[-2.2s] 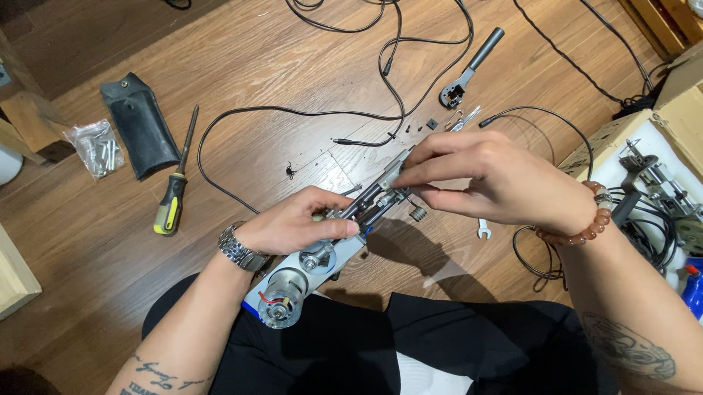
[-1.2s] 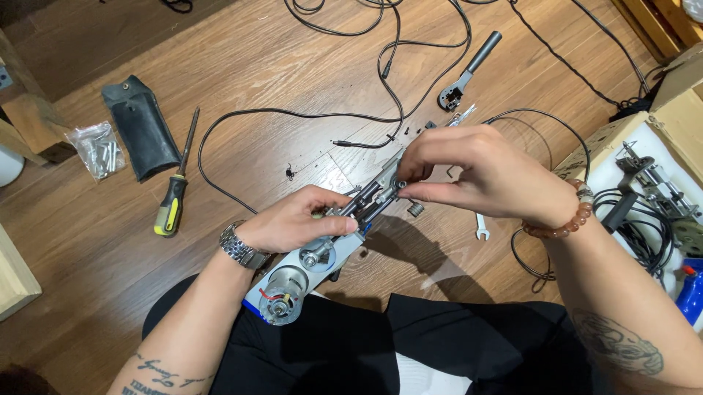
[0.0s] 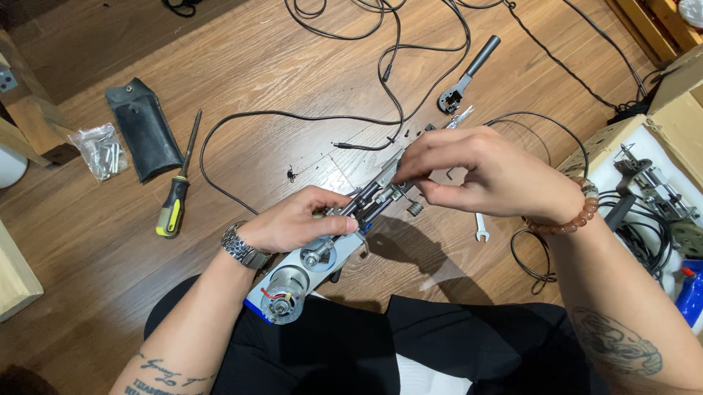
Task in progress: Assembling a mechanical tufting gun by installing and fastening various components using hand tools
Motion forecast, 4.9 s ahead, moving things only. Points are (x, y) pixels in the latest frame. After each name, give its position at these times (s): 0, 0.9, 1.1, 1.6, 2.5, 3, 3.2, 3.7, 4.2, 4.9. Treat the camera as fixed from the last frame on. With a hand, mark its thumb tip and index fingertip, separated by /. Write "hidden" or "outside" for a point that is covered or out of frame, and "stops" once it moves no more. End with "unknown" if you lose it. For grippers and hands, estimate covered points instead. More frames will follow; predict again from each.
small silver open-end wrench: (480, 225) (480, 225) (480, 225) (480, 225) (480, 225) (476, 207) (480, 192) (447, 201) (446, 207) (442, 189)
left hand: (357, 225)/(354, 235) (356, 224)/(358, 233) (357, 223)/(355, 233) (357, 225)/(353, 230) (347, 224)/(352, 203) (343, 221)/(352, 216) (344, 219)/(353, 217) (350, 223)/(360, 222) (351, 224)/(362, 223) (354, 223)/(347, 234)
right hand: (414, 188)/(396, 183) (437, 178)/(391, 184) (431, 178)/(389, 180) (411, 190)/(393, 182) (472, 137)/(470, 115) (466, 216)/(484, 208) (465, 206)/(466, 203) (396, 201)/(405, 183) (395, 193)/(401, 186) (446, 206)/(450, 191)

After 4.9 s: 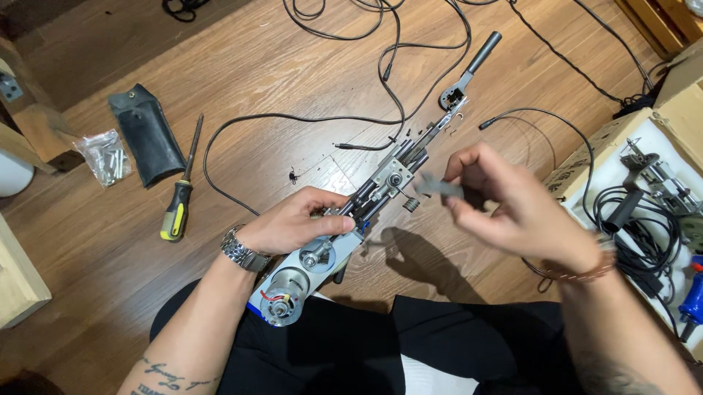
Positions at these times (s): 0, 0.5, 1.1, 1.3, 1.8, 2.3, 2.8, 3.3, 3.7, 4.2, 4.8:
tufting gun with blue handle: (343, 228) (344, 232) (347, 234) (350, 236) (353, 238) (354, 238) (348, 237) (333, 224) (332, 223) (342, 231) (346, 237)
small silver open-end wrench: (443, 189) (433, 174) (425, 173) (424, 174) (418, 180) (414, 188) (414, 161) (404, 149) (410, 155) (422, 143) (412, 155)
left hand: (356, 224)/(348, 235) (357, 231)/(354, 237) (360, 232)/(361, 242) (364, 235)/(361, 245) (367, 239)/(372, 243) (369, 241)/(357, 251) (361, 239)/(368, 243) (342, 221)/(347, 225) (341, 217)/(346, 225) (355, 231)/(359, 238) (360, 237)/(358, 246)
right hand: (447, 206)/(451, 191) (449, 186)/(425, 170) (440, 179)/(420, 179) (442, 180)/(426, 175) (434, 131)/(425, 182) (409, 174)/(412, 175) (417, 188)/(411, 185) (396, 172)/(389, 158) (397, 176)/(393, 154) (422, 171)/(411, 160) (416, 179)/(414, 174)

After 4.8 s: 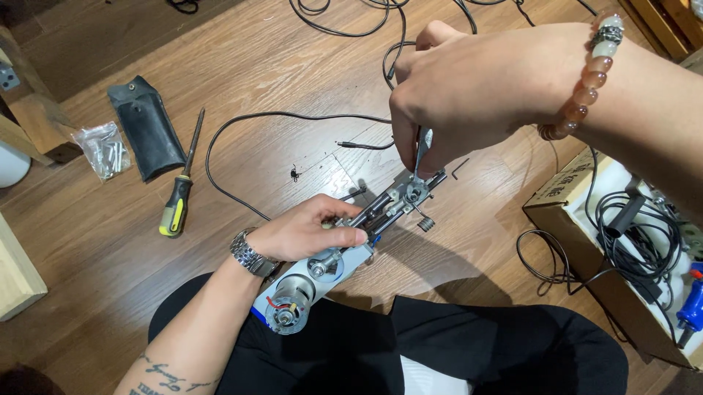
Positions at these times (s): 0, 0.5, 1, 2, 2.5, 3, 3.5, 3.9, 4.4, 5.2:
tufting gun with blue handle: (351, 237) (352, 237) (351, 237) (344, 234) (337, 228) (328, 223) (336, 227) (337, 230) (341, 238) (339, 237)
small silver open-end wrench: (422, 156) (423, 154) (427, 152) (427, 153) (424, 154) (417, 157) (422, 163) (435, 164) (439, 168) (428, 167)
left hand: (366, 237)/(363, 247) (368, 239)/(364, 248) (367, 237)/(360, 246) (359, 233)/(357, 241) (349, 226)/(344, 232) (340, 219)/(345, 212) (348, 224)/(351, 230) (347, 228)/(347, 201) (357, 243)/(366, 236) (351, 239)/(362, 226)
right hand: (426, 181)/(423, 175) (428, 182)/(420, 177) (431, 183)/(422, 175) (429, 181)/(415, 166) (419, 179)/(411, 161) (407, 174)/(403, 154) (418, 181)/(411, 163) (434, 183)/(428, 166) (441, 192)/(446, 172) (424, 192)/(426, 172)

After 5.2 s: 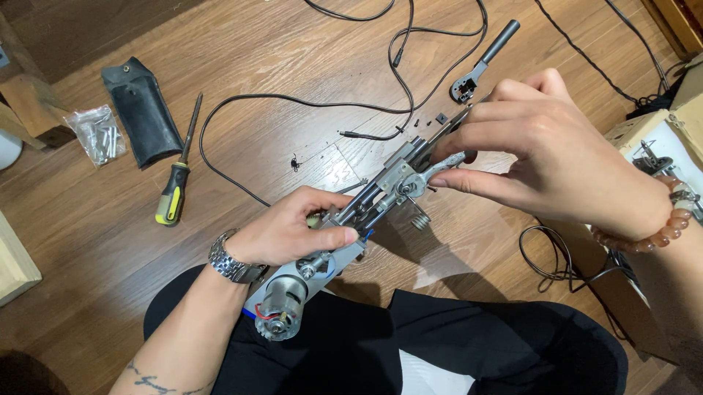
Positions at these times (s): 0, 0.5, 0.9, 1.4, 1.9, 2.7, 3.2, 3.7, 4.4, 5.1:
tufting gun with blue handle: (343, 235) (340, 232) (338, 233) (337, 231) (336, 229) (329, 206) (330, 206) (331, 203) (345, 199) (400, 204)
small silver open-end wrench: (442, 166) (436, 170) (440, 181) (436, 184) (432, 189) (440, 202) (423, 219) (478, 286) stops
left hand: (356, 238)/(367, 224) (354, 233)/(356, 228) (353, 234)/(360, 229) (353, 231)/(354, 231) (353, 227)/(354, 228) (340, 198)/(348, 199) (341, 201)/(349, 201) (330, 204)/(335, 186) (374, 198)/(331, 163) (388, 294)/(364, 218)
right hand: (436, 192)/(438, 170) (428, 193)/(433, 167) (427, 192)/(431, 171) (420, 191)/(429, 181) (418, 189)/(427, 182) (434, 207)/(436, 194) (416, 221)/(421, 211) (377, 237)/(376, 213) (314, 279)/(313, 260) (369, 280)/(373, 248)

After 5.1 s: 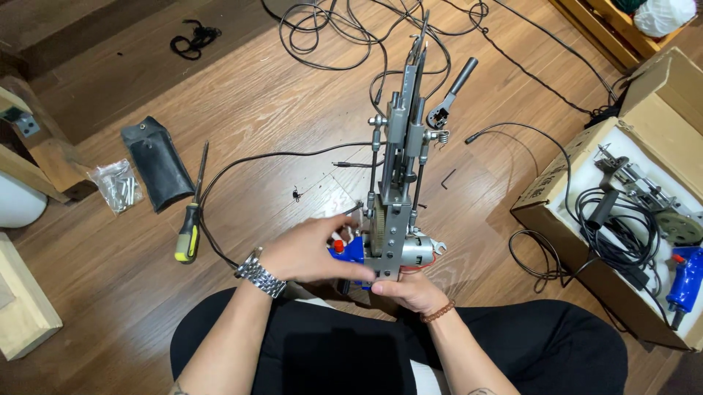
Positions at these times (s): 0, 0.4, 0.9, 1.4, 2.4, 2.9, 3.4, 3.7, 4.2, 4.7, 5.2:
tufting gun with blue handle: (390, 214) (394, 213) (394, 214) (402, 194) (391, 181) (357, 152) (363, 159) (418, 189) (440, 201) (438, 214) (436, 215)
small silver open-end wrench: (433, 244) (433, 244) (433, 244) (433, 244) (433, 244) (433, 244) (464, 233) (480, 236) (510, 240) (545, 246) (545, 246)
left hand: (385, 280)/(360, 227) (374, 295)/(358, 249) (361, 292)/(351, 268) (368, 261)/(353, 239) (360, 249)/(347, 220) (318, 215)/(309, 191) (315, 209)/(310, 184) (353, 222)/(359, 195) (370, 232)/(377, 209) (382, 231)/(380, 215) (375, 231)/(371, 213)
right hand: (371, 289)/(372, 259) (375, 287)/(374, 253) (380, 287)/(378, 250) (394, 263)/(389, 229) (388, 236)/(385, 214) (429, 223)/(439, 210) (462, 247)/(458, 229) (447, 231)/(456, 183) (441, 232)/(442, 204) (437, 238)/(441, 220) (436, 238)/(440, 220)

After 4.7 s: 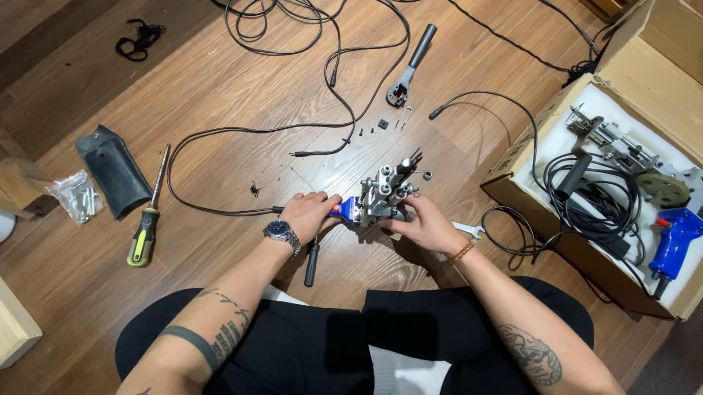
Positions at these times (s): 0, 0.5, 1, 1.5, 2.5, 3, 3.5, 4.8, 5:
left hand: (339, 220)/(337, 204) (332, 221)/(327, 203) (301, 223)/(295, 188) (289, 211)/(272, 208) (272, 215)/(268, 205) (320, 178)/(320, 178) (341, 161)/(339, 155) (307, 138)/(306, 127) (303, 137)/(299, 125)
right hand: (383, 225)/(387, 205) (385, 224)/(389, 205) (389, 223)/(393, 202) (386, 224)/(394, 208) (398, 227)/(399, 205) (424, 147)/(423, 151) (371, 178)/(370, 179) (401, 94)/(408, 76) (406, 88)/(404, 80)

